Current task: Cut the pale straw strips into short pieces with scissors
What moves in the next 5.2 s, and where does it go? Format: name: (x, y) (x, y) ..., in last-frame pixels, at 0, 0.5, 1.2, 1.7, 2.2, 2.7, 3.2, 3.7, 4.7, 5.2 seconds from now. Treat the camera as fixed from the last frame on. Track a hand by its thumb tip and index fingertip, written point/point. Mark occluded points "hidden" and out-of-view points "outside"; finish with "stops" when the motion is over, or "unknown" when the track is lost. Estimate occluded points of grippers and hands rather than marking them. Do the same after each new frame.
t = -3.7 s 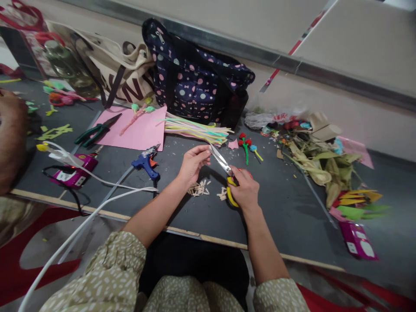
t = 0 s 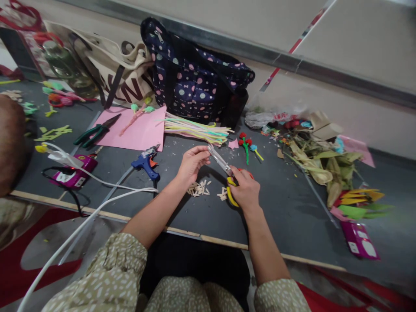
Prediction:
yellow and red handled scissors: (229, 171) (228, 171) (228, 170) (228, 171) (228, 171) (230, 170) (228, 170) (233, 168) (240, 165) (242, 163)
left hand: (211, 153)/(208, 150) (210, 153)/(208, 150) (209, 153)/(207, 148) (209, 153)/(207, 148) (209, 152)/(207, 149) (209, 152)/(208, 149) (210, 153)/(209, 149) (209, 152)/(208, 149) (197, 180)/(210, 180) (226, 182)/(231, 183)
right hand: (234, 178)/(230, 167) (233, 178)/(230, 168) (234, 178)/(230, 168) (233, 178)/(230, 167) (233, 178)/(230, 167) (232, 179)/(231, 167) (233, 179)/(230, 167) (235, 178)/(234, 165) (241, 175)/(241, 165) (243, 174)/(243, 164)

